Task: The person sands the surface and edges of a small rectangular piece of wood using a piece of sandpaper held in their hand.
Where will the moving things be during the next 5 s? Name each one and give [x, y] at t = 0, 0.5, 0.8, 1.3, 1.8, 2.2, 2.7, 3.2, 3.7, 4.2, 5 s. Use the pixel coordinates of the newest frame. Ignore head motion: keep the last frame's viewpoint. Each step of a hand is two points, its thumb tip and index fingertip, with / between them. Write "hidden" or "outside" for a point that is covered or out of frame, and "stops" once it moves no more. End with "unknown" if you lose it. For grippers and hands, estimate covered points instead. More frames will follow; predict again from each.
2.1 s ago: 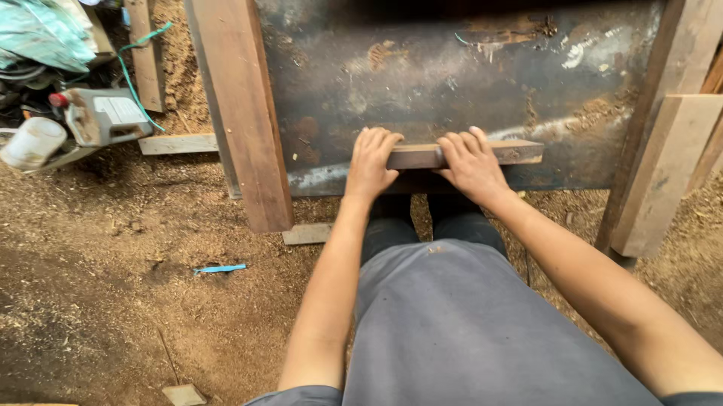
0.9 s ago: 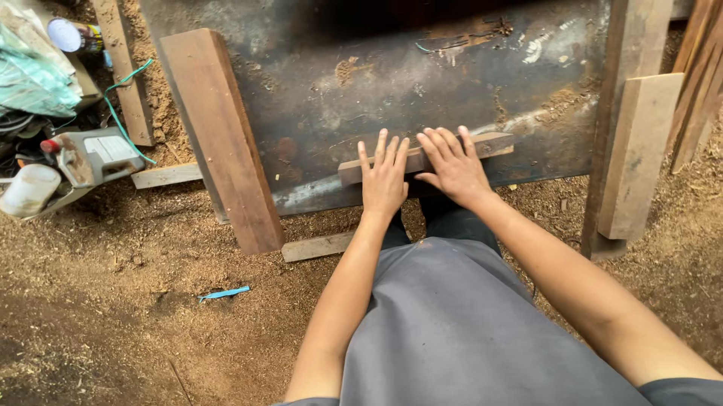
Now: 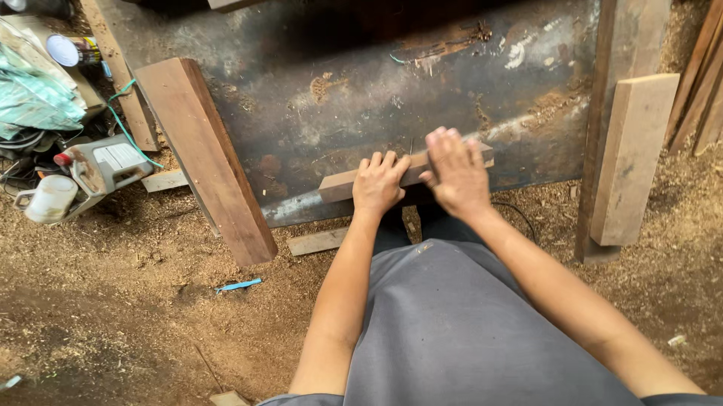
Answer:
small rectangular wood piece: [407, 170] [407, 179] [405, 177] [404, 174] [405, 174] [405, 175] [403, 174] [404, 173] [429, 222] [410, 238] [423, 238]
dark piece of sandpaper: [441, 161] [431, 174] [448, 172] [475, 155] [447, 161] [451, 156] [492, 151] [495, 153] [491, 231] [434, 242] [422, 237]
left hand: [396, 185]/[405, 162] [408, 192]/[409, 161] [414, 187]/[419, 160] [414, 187]/[418, 160] [414, 182]/[420, 158] [415, 186]/[419, 162] [413, 189]/[416, 163] [458, 168]/[464, 146] [468, 235]/[468, 199] [434, 242]/[408, 222] [450, 236]/[427, 197]
right hand: [418, 179]/[430, 139] [418, 179]/[427, 157] [434, 189]/[438, 173] [455, 164]/[457, 162] [444, 164]/[443, 161] [445, 162]/[447, 159] [472, 153]/[477, 152] [497, 146]/[490, 143] [473, 247]/[471, 207] [418, 253]/[392, 232] [417, 248]/[380, 231]

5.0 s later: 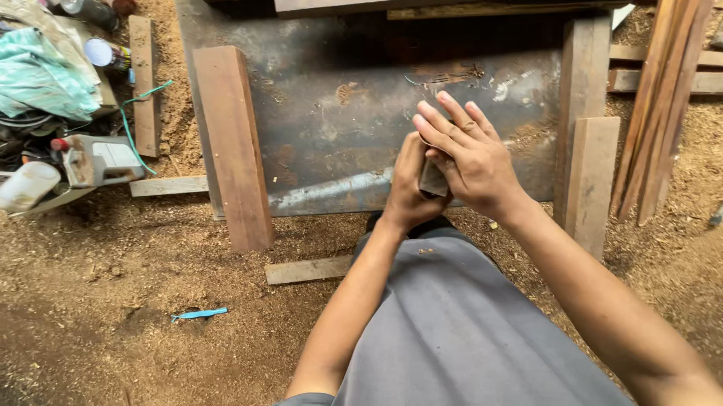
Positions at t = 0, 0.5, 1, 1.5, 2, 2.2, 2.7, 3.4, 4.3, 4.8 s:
small rectangular wood piece: [434, 176] [432, 182] [418, 190] [438, 181] [442, 183] [437, 180] [452, 184] [460, 171] [466, 188] [449, 193]
dark piece of sandpaper: [443, 144] hidden hidden hidden hidden hidden [469, 143] [472, 167] [480, 157] [467, 165]
left hand: [454, 177]/[441, 137] [470, 196]/[454, 149] [457, 174]/[448, 141] [464, 193]/[455, 157] [466, 173]/[453, 141] [471, 181]/[461, 147] [472, 190]/[458, 143] [485, 182]/[461, 132] [487, 203]/[473, 156] [474, 207]/[453, 160]
right hand: [435, 162]/[414, 133] [432, 195]/[407, 173] [432, 198]/[391, 185] [439, 183]/[416, 154] [440, 179]/[421, 151] [435, 195]/[413, 175] [446, 168]/[428, 138] [453, 198]/[446, 164] [462, 185]/[450, 158] [454, 184]/[437, 161]

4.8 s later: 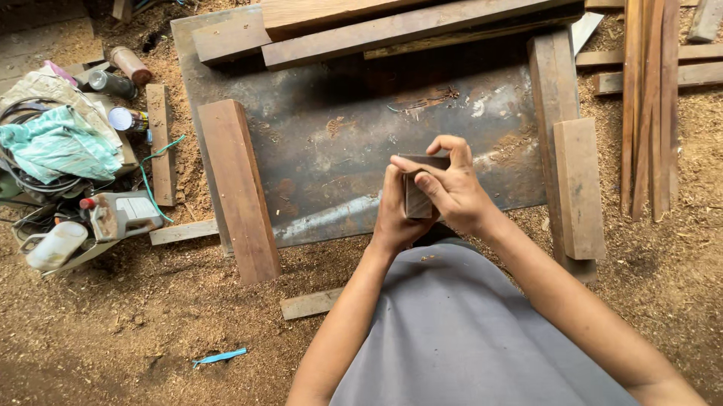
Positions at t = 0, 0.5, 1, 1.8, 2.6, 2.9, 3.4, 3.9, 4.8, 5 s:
small rectangular wood piece: [418, 194] [429, 194] [420, 188] [433, 199] [423, 195] [417, 190] [419, 179] [420, 201] [426, 192] [429, 195]
dark piece of sandpaper: [425, 164] [443, 159] [433, 208] [444, 179] [429, 158] [428, 153] [431, 196] [431, 161] [419, 207] [443, 160]
left hand: [443, 204]/[416, 163] [446, 203]/[423, 161] [451, 206]/[420, 164] [451, 198]/[428, 167] [441, 198]/[412, 161] [435, 193]/[410, 157] [440, 195]/[413, 154] [429, 212]/[415, 173] [447, 208]/[440, 171] [438, 207]/[438, 172]
right hand: [415, 182]/[399, 164] [426, 189]/[415, 165] [426, 230]/[406, 217] [435, 214]/[419, 193] [415, 182]/[405, 166] [417, 186]/[407, 170] [427, 215]/[413, 200] [423, 192]/[411, 179] [421, 214]/[403, 211] [431, 183]/[422, 165]

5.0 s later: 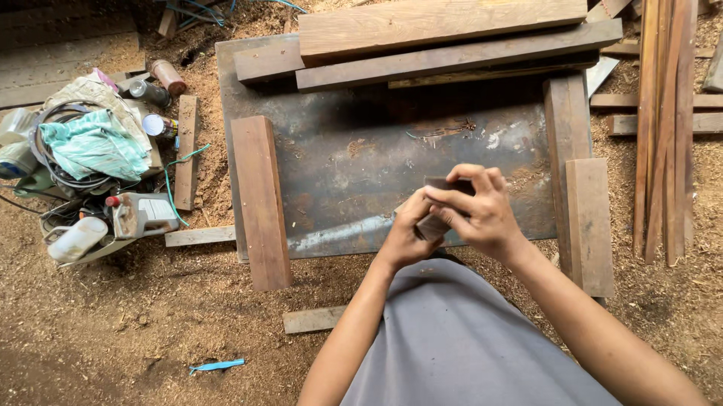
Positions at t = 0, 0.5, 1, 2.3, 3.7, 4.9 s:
small rectangular wood piece: [435, 221] [432, 203] [439, 202] [421, 199] [423, 185] [433, 174]
dark piece of sandpaper: [450, 188] [434, 184] [442, 190] [436, 173] [454, 170] [464, 151]
left hand: [443, 233]/[445, 200] [452, 216]/[439, 186] [450, 220]/[443, 186] [437, 210]/[428, 175] [451, 195]/[416, 157] [443, 187]/[429, 152]
right hand: [437, 209]/[430, 192] [438, 190]/[420, 180] [447, 198]/[425, 184] [438, 184]/[423, 160] [455, 172]/[444, 146] [473, 152]/[451, 136]

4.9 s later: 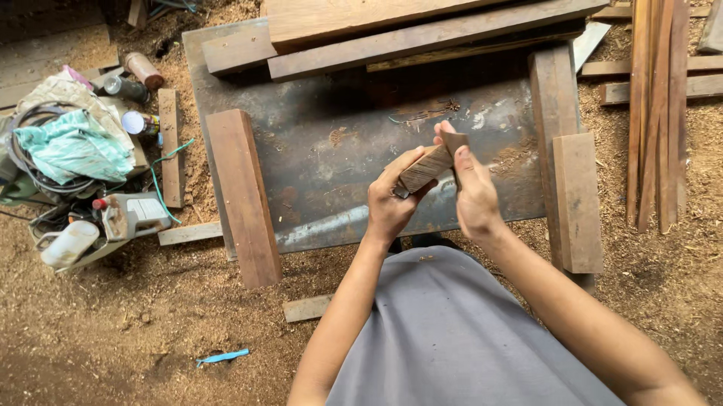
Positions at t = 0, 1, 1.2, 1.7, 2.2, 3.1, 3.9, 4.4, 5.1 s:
small rectangular wood piece: [425, 170] [398, 187] [400, 183] [398, 189] [397, 195] [395, 192] [401, 193] [396, 196] [383, 203]
dark piece of sandpaper: [455, 145] [393, 192] [391, 207] [397, 200] [385, 224] [388, 234] [394, 162] [385, 220] [382, 162]
left hand: [435, 183]/[419, 148] [400, 225]/[381, 201] [398, 224]/[387, 205] [400, 225]/[384, 199] [398, 236]/[388, 231] [393, 239]/[379, 213] [415, 219]/[391, 200] [398, 235]/[378, 221] [393, 237]/[369, 222]
right hand: [464, 147]/[442, 129] [395, 197]/[377, 181] [398, 214]/[382, 199] [397, 200]/[392, 191] [397, 235]/[388, 219] [400, 244]/[388, 234] [395, 159]/[398, 167] [392, 224]/[386, 217] [380, 166]/[384, 172]

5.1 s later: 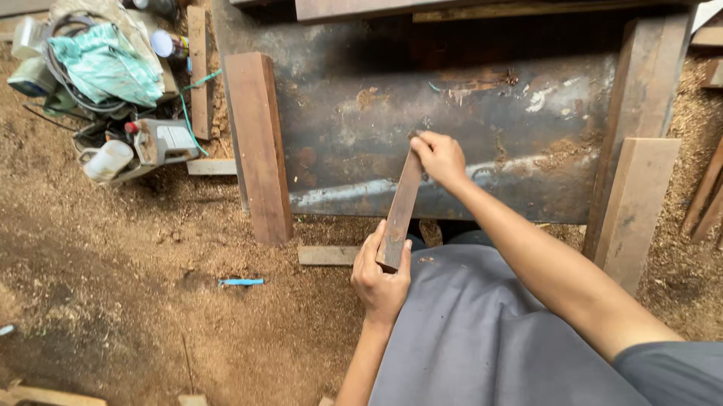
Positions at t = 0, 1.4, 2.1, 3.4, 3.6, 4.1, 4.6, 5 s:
small rectangular wood piece: [402, 204] [415, 205] [419, 195] [427, 187] [430, 187] [425, 211] [425, 212] [418, 203]
dark piece of sandpaper: [416, 139] [409, 221] [385, 236] [427, 173] [404, 220] [419, 223] [442, 176] [436, 152]
left hand: [406, 245]/[381, 225] [402, 245]/[398, 225] [406, 246]/[393, 214] [421, 224]/[406, 196] [410, 232]/[411, 205] [414, 258]/[413, 227] [421, 262]/[419, 231] [409, 251]/[397, 221]
right hand: [411, 143]/[416, 150] [412, 232]/[408, 210] [394, 253]/[390, 230] [422, 186]/[420, 180] [416, 229]/[409, 208] [425, 232]/[424, 222] [441, 184]/[440, 175] [437, 155]/[436, 159]

